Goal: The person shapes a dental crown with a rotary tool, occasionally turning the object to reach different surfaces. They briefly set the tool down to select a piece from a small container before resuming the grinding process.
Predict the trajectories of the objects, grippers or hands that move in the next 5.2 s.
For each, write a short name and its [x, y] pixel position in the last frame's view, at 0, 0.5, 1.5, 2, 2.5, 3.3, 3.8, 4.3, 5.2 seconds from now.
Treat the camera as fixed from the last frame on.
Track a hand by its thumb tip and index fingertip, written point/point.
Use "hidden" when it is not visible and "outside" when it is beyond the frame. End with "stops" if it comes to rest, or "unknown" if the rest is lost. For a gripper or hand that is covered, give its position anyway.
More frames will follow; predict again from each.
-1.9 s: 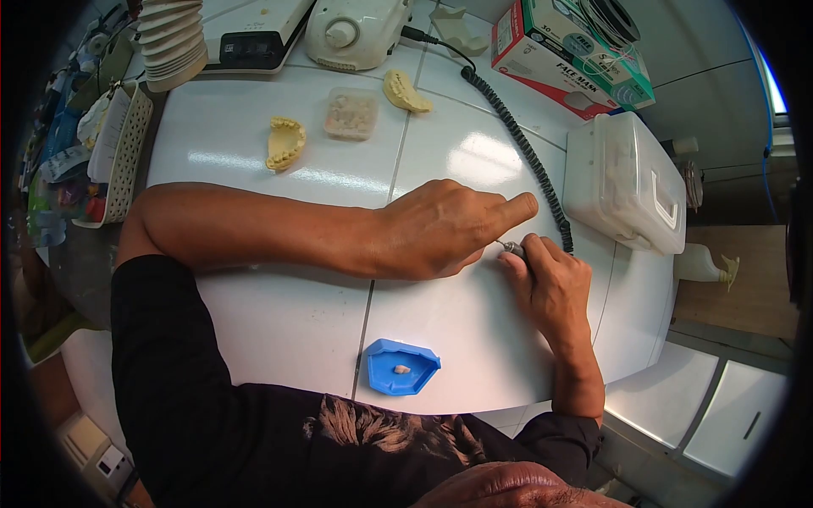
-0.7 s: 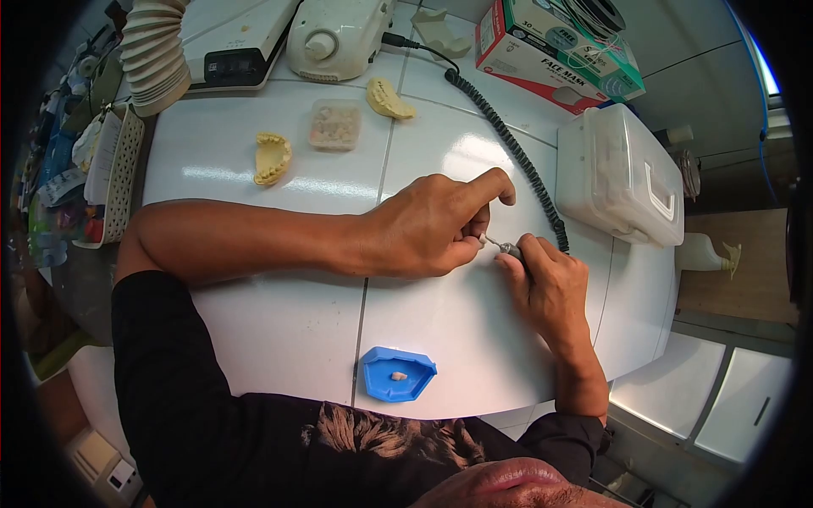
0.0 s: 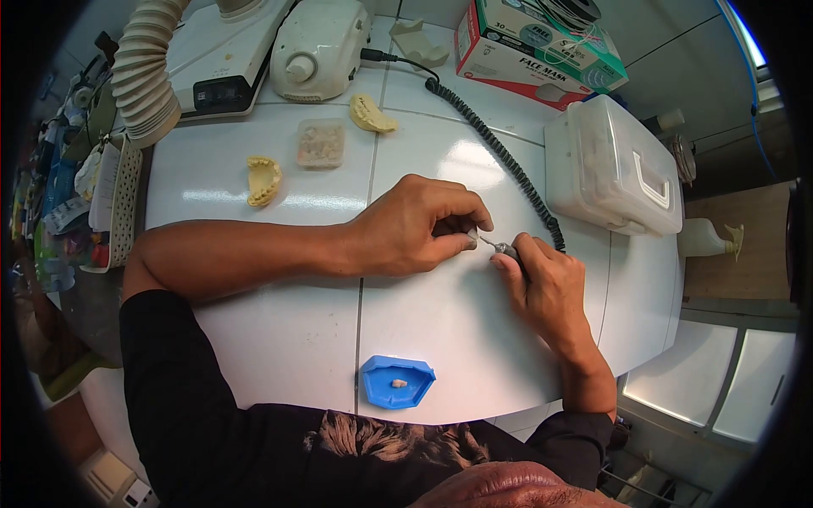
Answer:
left hand: [465, 243]/[480, 229] [468, 250]/[473, 234] [474, 262]/[457, 237] [473, 263]/[457, 239] [471, 261]/[457, 240] [475, 263]/[456, 239] [474, 262]/[459, 241] [467, 256]/[463, 241] [466, 258]/[470, 239]

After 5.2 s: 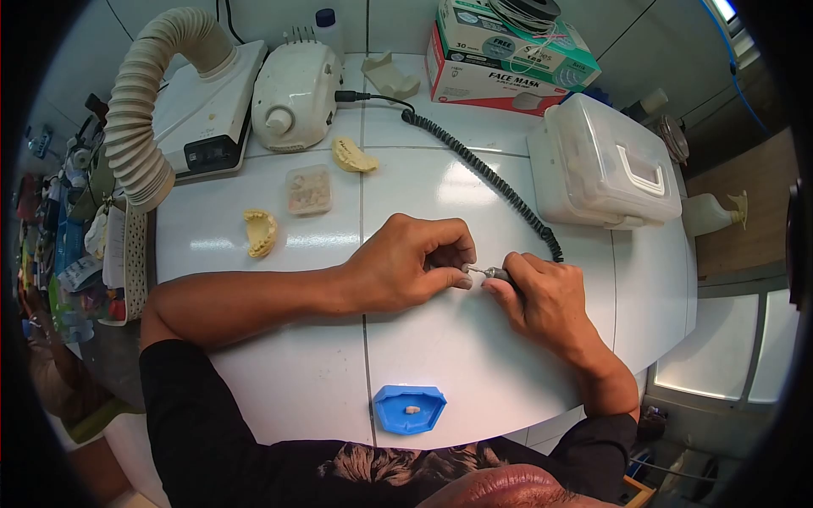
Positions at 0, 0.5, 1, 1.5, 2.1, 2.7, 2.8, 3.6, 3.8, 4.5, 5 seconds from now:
black rotary tool handpiece: [499, 274] [500, 270] [498, 271] [498, 273] [545, 241] [544, 261] [544, 266] [534, 258] [537, 254] [521, 239] [560, 253]
small whitish dental crown: [465, 269] [464, 267] [463, 268] [479, 266] hidden hidden hidden hidden [412, 419] stops
small clear plastic container of teeth: [309, 190] [309, 190] [309, 190] [309, 190] [309, 190] [309, 190] [309, 190] [309, 190] [314, 195] [329, 207] [454, 278]
left hand: [460, 282]/[462, 264] [464, 281]/[459, 263] [466, 283]/[456, 265] [463, 281]/[459, 255] [462, 272]/[479, 251] [450, 266]/[462, 262] [447, 268]/[457, 263] [412, 417]/[432, 411] [323, 279]/[358, 229] [309, 216]/[330, 171] [434, 301]/[479, 244]
right hand: [482, 284]/[514, 283] [482, 282]/[516, 282] [480, 284]/[515, 283] [480, 285]/[513, 284] [525, 243]/[546, 262] [518, 245]/[538, 257] [516, 250]/[534, 259] [514, 247]/[530, 251] [518, 243]/[537, 241] [518, 247]/[523, 216] [473, 304]/[497, 273]

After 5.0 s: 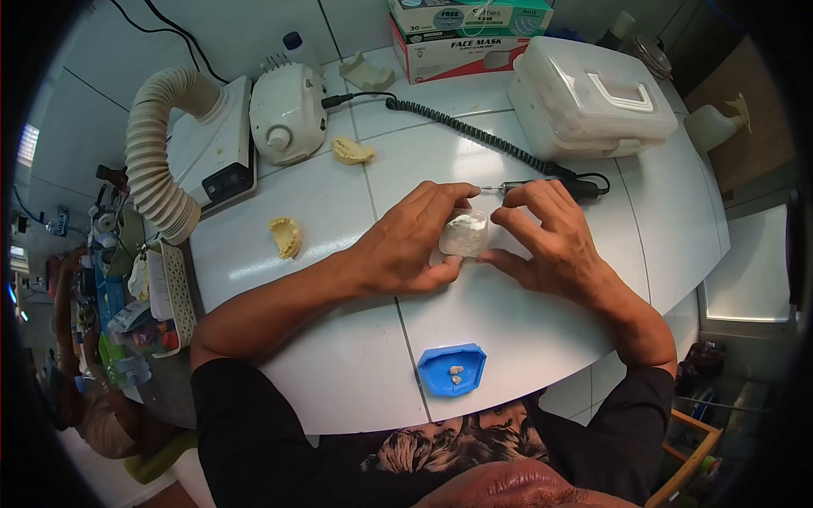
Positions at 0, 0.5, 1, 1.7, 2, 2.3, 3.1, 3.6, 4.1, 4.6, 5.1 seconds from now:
small clear plastic container of teeth: [464, 234] [463, 243] [468, 249] [469, 248] [466, 250] [465, 250] [463, 247] [464, 247] [462, 248] [471, 245] [483, 231]
yellowish dental crown: hidden hidden hidden hidden hidden hidden hidden hidden hidden [555, 194] [605, 157]
left hand: [452, 260]/[477, 196] [448, 263]/[474, 200] [454, 278]/[472, 183] [453, 278]/[481, 199] [451, 277]/[476, 199] [452, 279]/[473, 199] [453, 281]/[476, 197] [455, 284]/[472, 195] [454, 287]/[474, 194] [455, 271]/[487, 216] [459, 257]/[485, 255]
right hand: [487, 254]/[499, 219] [475, 264]/[475, 229] [504, 213]/[512, 194] [520, 220]/[511, 211] [502, 257]/[501, 252] [490, 274]/[498, 259] [484, 267]/[492, 258] [477, 278]/[486, 259] [476, 268]/[483, 261] [559, 197]/[560, 196] [623, 163]/[592, 160]

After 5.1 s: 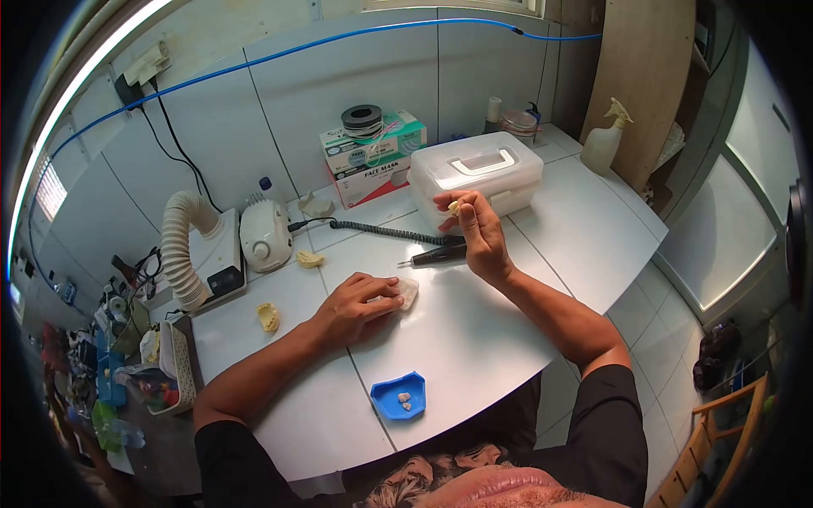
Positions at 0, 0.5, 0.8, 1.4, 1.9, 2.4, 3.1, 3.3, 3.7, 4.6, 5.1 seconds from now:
black rotary tool handpiece: [438, 255] [438, 255] [438, 255] [414, 263] [382, 247] [414, 251] [424, 251] [429, 250] [415, 247] [410, 248] [418, 247]
small clear plastic container of teeth: [404, 293] [342, 286] [308, 281] stops
yellowish dental crown: [455, 207] [422, 259] [405, 256] [378, 250] [354, 239] [383, 251] [385, 252] [386, 253] hidden hidden [380, 264]
left hand: [389, 313]/[403, 304] [330, 301]/[332, 290] [388, 276]/[392, 255] [370, 253]/[374, 242] [348, 239]/[349, 232] [379, 256]/[377, 247] [380, 255]/[382, 249] [382, 256]/[382, 251] [376, 255]/[374, 253] [379, 259]/[380, 248] [380, 272]/[381, 264]
right hand: [464, 204]/[451, 214] [417, 259]/[428, 254] [392, 274]/[402, 262] [404, 249]/[409, 241] [381, 251]/[379, 247] [419, 258]/[422, 251] [420, 259]/[419, 247] [425, 258]/[426, 249] [415, 259]/[420, 245] stops

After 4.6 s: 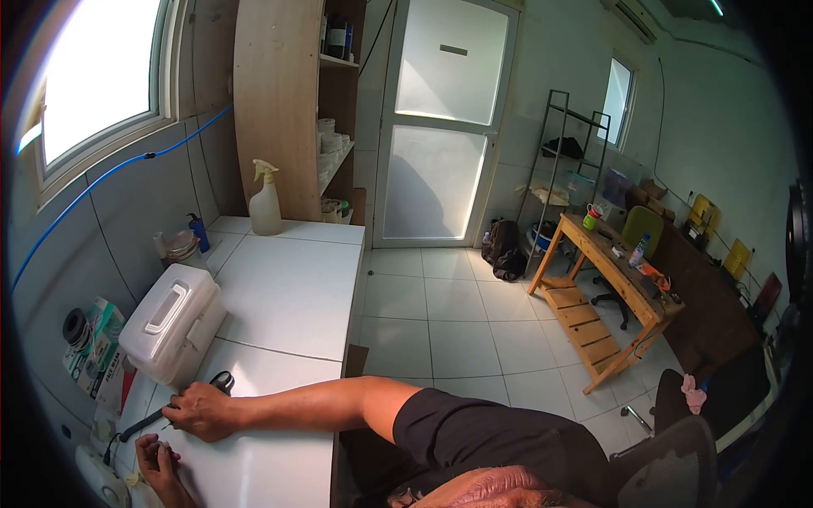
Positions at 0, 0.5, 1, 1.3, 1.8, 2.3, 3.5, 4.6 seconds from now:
black rotary tool handpiece: [174, 419] [175, 416] [196, 433] [203, 436] stops
yellowish dental crown: hidden [166, 450] [174, 455] [177, 457] [177, 456] [181, 458] stops
left hand: [163, 445]/[158, 436] [171, 456]/[167, 449] [176, 465]/[172, 453] [178, 466]/[175, 454] [181, 464]/[176, 458] [182, 464]/[180, 459] [182, 464]/[181, 461] [186, 466]/[184, 468]
right hand: [181, 428]/[179, 415] [177, 423]/[180, 413] [187, 443]/[194, 431] [192, 445]/[199, 434] stops

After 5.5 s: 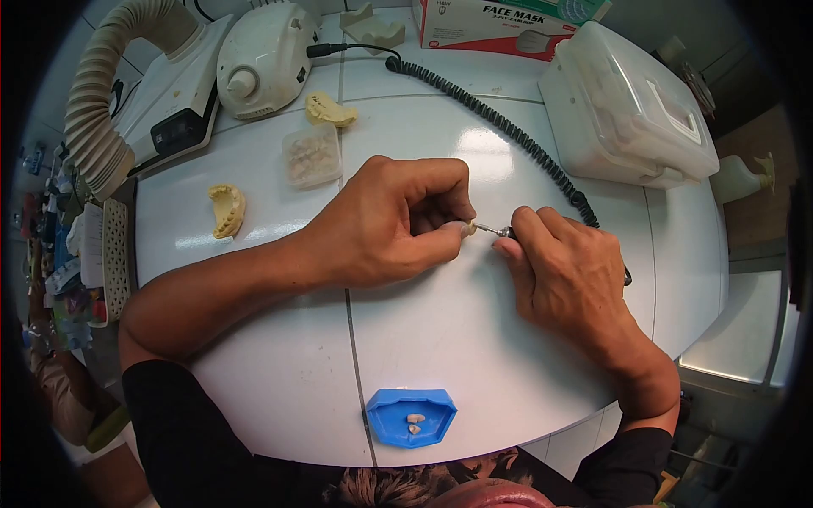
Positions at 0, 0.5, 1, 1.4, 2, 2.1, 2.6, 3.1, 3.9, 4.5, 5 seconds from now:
black rotary tool handpiece: [507, 232] [509, 232] [519, 227] [520, 229] [541, 274] [540, 294] [524, 314] [529, 244] [522, 228] [538, 274] [532, 314]
yellowish dental crown: [470, 229] [469, 227] [471, 215] [471, 219] [482, 215] [489, 232] [480, 253] [470, 223] [476, 220] [478, 223] [487, 257]
left hand: [455, 239]/[452, 229] [457, 235]/[459, 224] [460, 232]/[468, 210] [462, 239]/[463, 214] [467, 225]/[485, 211] [467, 240]/[485, 223] [463, 264]/[483, 248] [459, 240]/[462, 222] [454, 236]/[460, 217] [464, 243]/[480, 214] [462, 263]/[479, 246]
right hand: [497, 243]/[530, 247] [501, 240]/[532, 246] [516, 233]/[542, 241] [515, 238]/[541, 245] [502, 243]/[527, 237] [511, 251]/[518, 229] [507, 273]/[494, 250] [503, 255]/[538, 244] [516, 235]/[535, 240] [488, 261]/[534, 255] [499, 268]/[509, 251]

